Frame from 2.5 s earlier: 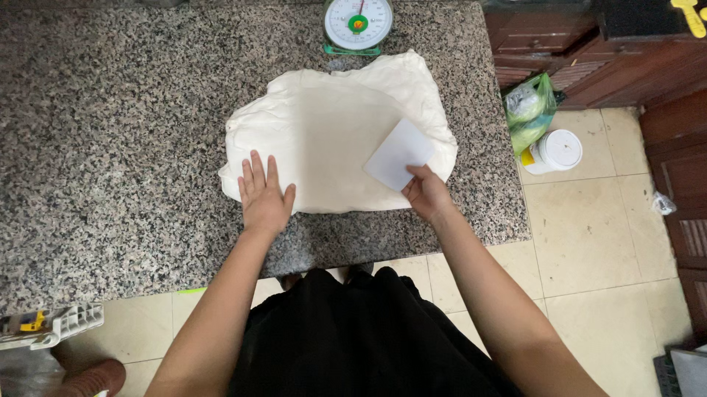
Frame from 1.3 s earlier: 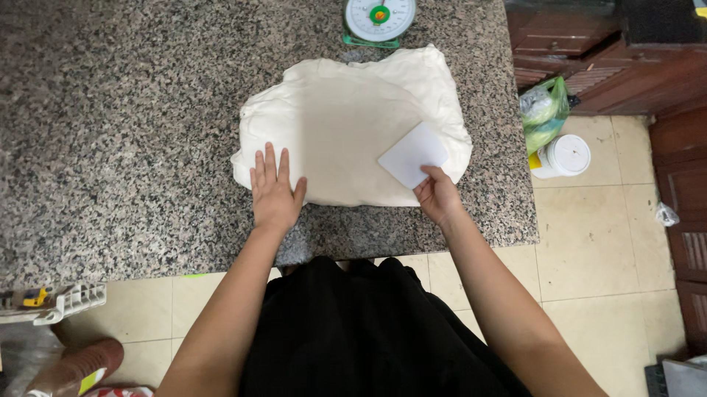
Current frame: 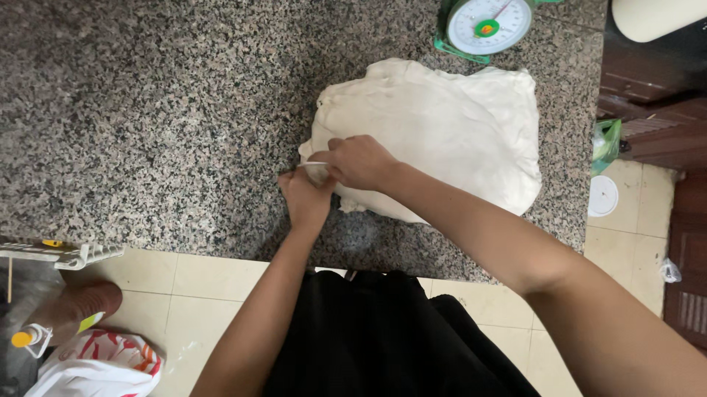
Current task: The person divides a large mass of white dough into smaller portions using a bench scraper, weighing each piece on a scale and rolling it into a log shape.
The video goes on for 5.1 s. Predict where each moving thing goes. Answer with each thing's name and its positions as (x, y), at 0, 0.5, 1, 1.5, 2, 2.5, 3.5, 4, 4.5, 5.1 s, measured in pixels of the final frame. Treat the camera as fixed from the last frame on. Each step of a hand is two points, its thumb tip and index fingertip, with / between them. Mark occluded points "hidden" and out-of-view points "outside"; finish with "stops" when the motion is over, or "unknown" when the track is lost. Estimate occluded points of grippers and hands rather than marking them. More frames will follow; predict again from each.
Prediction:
white plastic bench scraper: (317, 164) (325, 159) (337, 181) (325, 189) (362, 198) (369, 193) (444, 202) (425, 196) (512, 210) (482, 221)
long strip of dough: hidden hidden hidden hidden (347, 221) (355, 214) (399, 224) (395, 221) (426, 236) (405, 236)
left hand: (335, 176)/(313, 170) (341, 181)/(300, 167) (357, 192)/(321, 178) (360, 195)/(323, 180) (344, 245)/(308, 228) (378, 233)/(371, 197) (435, 238)/(444, 207) (435, 244)/(441, 213) (474, 262)/(481, 227) (486, 263)/(487, 229)
right hand: (332, 170)/(312, 161) (338, 166)/(321, 157) (357, 187)/(336, 177) (342, 193)/(318, 182) (379, 200)/(349, 199) (383, 195)/(363, 190) (452, 207)/(435, 195) (436, 203)/(416, 192) (511, 214)/(491, 203) (487, 222)/(472, 215)

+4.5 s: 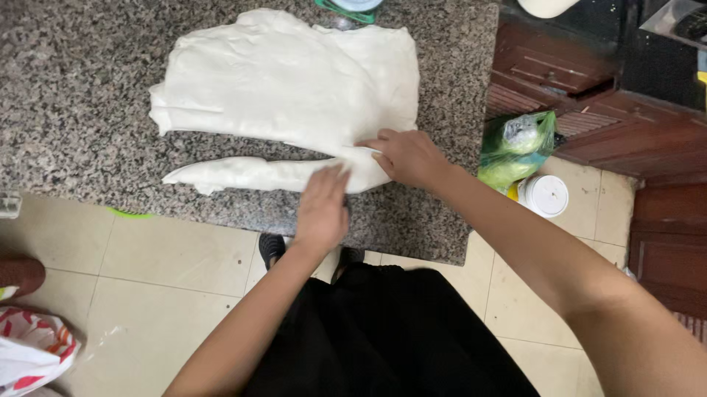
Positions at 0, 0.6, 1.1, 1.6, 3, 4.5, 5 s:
white plastic bench scraper: (368, 150) (349, 166) (363, 187) (394, 166) (346, 114) (388, 184) (323, 183)
long strip of dough: (282, 175) (277, 180) (281, 174) (295, 178) (258, 187) (220, 176) (212, 176)
left hand: (339, 209)/(344, 171) (366, 217)/(368, 181) (361, 240)/(364, 202) (369, 216)/(383, 175) (169, 180)/(192, 148) (316, 204)/(320, 165) (315, 201)/(320, 171)
right hand: (373, 158)/(353, 144) (360, 170)/(344, 161) (375, 194)/(347, 185) (402, 172)/(386, 160) (334, 222)/(349, 178) (417, 182)/(407, 172) (327, 199)/(347, 178)

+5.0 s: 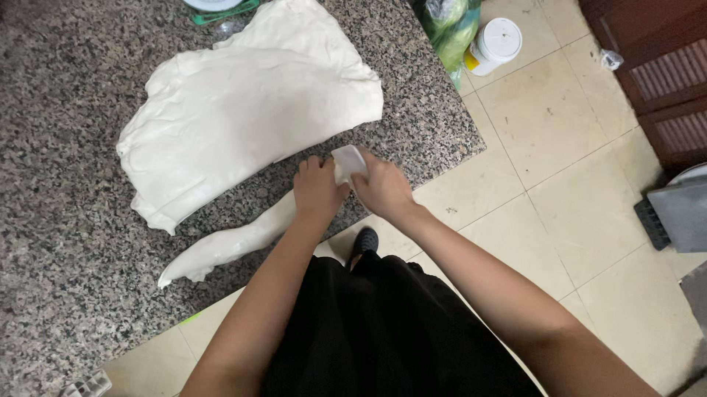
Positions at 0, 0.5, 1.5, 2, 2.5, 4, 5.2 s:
white plastic bench scraper: (350, 164) (334, 157) (357, 84) (308, 76) (322, 88) (375, 132) (319, 102)
small dough portion: hidden (366, 158) outside outside outside (356, 141) outside
left hand: (346, 188)/(330, 162) (344, 186)/(337, 173) outside outside outside (366, 154)/(350, 123) outside
right hand: (358, 176)/(358, 148) (340, 168)/(334, 150) (353, 91)/(363, 73) (305, 85)/(312, 66) (320, 96)/(325, 79) (379, 142)/(373, 121) (321, 106)/(339, 87)

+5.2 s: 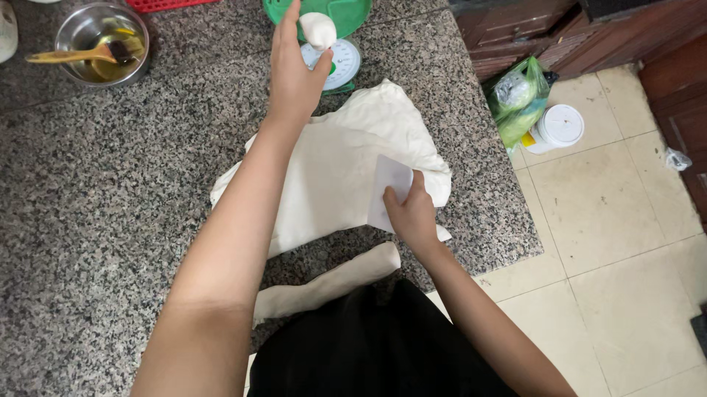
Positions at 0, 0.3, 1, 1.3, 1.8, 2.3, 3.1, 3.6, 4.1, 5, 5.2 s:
white plastic bench scraper: (390, 192) (397, 197) (354, 208) (341, 221) (423, 265) (375, 250) (391, 251) (454, 218) (399, 192) (441, 213) (462, 226)
long strip of dough: (309, 293) (309, 293) (309, 293) (309, 293) (294, 282) (293, 282) (289, 286) (315, 279) stops
small dough portion: (318, 29) (318, 35) outside (55, 169) stops
small dough portion: hidden hidden hidden hidden hidden hidden (379, 247) (384, 155) (322, 24) (390, 133) (411, 218)
left hand: (328, 54)/(294, 2) (324, 54)/outside outside (109, 211)/(46, 206) (365, 262)/(351, 227) (371, 266)/(364, 240) (379, 273)/(367, 229) (392, 178)/(374, 129) (335, 33)/outside (392, 150)/(397, 106) (400, 226)/(429, 197)
right hand: (387, 189)/(406, 172) (395, 194)/(414, 175) (352, 206)/(373, 190) (338, 221)/(353, 206) (425, 255)/(433, 246) (377, 257)/(377, 232) (391, 242)/(401, 228) (457, 207)/(464, 200) (399, 182)/(405, 171) (444, 203)/(451, 198) (463, 214)/(470, 208)

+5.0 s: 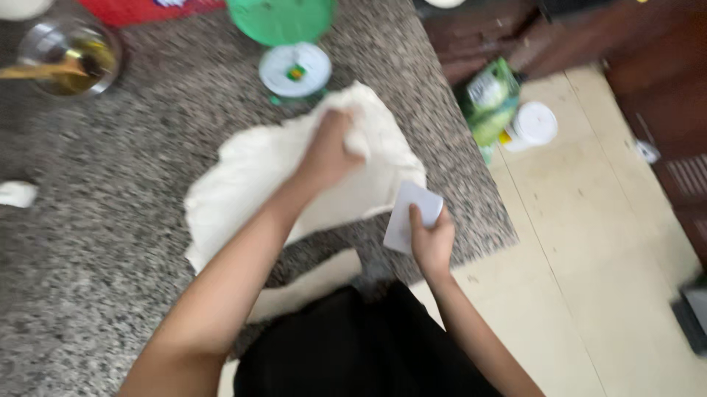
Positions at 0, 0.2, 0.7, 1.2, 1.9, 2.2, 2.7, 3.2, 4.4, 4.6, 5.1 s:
white plastic bench scraper: (412, 216) (434, 228) (410, 225) (395, 224) (387, 198) (367, 189) (355, 194) (351, 201) (396, 244) (407, 248) (390, 222)
small dough portion: (356, 139) (383, 223) (385, 220) (383, 224) (300, 54) (287, 33) (286, 30) (279, 58) (346, 224) (372, 227) (378, 232)
left hand: (360, 155)/(361, 113) (373, 231)/(400, 201) (386, 233)/(381, 209) (387, 241)/(382, 221) (311, 68)/(293, 38) (290, 40)/(277, 7) (300, 43)/(271, 6) (290, 78)/(270, 38) (345, 234)/(349, 213) (370, 235)/(378, 217) (374, 239)/(383, 224)
right hand: (413, 206)/(421, 200) (434, 216)/(441, 210) (409, 224)/(410, 202) (397, 229)/(395, 207) (386, 187)/(393, 165) (364, 178)/(372, 157) (351, 184)/(357, 166) (347, 190)/(356, 174) (394, 234)/(408, 223) (404, 238)/(415, 226) (393, 229)/(395, 211)

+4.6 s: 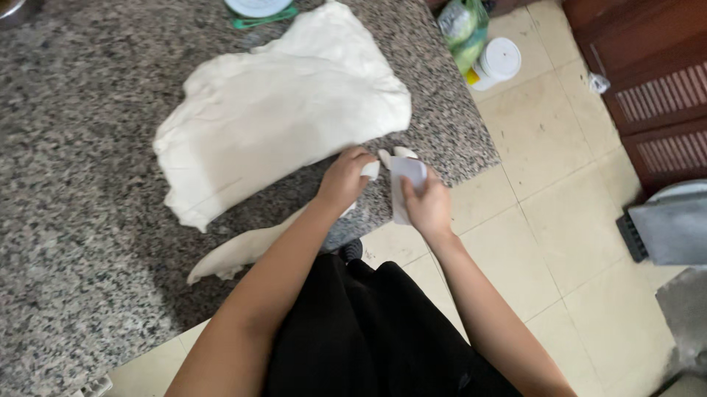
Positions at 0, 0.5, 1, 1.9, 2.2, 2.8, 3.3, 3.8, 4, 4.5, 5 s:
white plastic bench scraper: (407, 187) (386, 164) (382, 142) (343, 137) (342, 144) (298, 181) (374, 187) (341, 198) (340, 193) (363, 189) (414, 136)
long strip of dough: (265, 240) (265, 240) (265, 240) (265, 240) (265, 240) (265, 240) (258, 249) (261, 245) (259, 246) (256, 243) (319, 238)
small dough portion: (369, 170) (374, 176) (287, 4) outside outside outside (8, 134) stops
small dough portion: hidden hidden hidden hidden hidden hidden hidden hidden hidden (343, 190) (328, 35)
left hand: (368, 178)/(375, 159) (371, 183)/(379, 167) (297, 23)/outside outside outside outside (335, 223)/(314, 187) (339, 216)/(327, 193) (335, 220)/(330, 194) (349, 221)/(331, 173) (341, 56)/outside
right hand: (403, 177)/(413, 165) (390, 171)/(390, 154) (380, 134)/(393, 115) (339, 123)/(346, 110) (338, 130)/(344, 118) (290, 171)/(295, 152) (372, 176)/(380, 148) (344, 204)/(339, 180) (340, 198)/(336, 181) (360, 181)/(364, 158) (416, 126)/(423, 106)

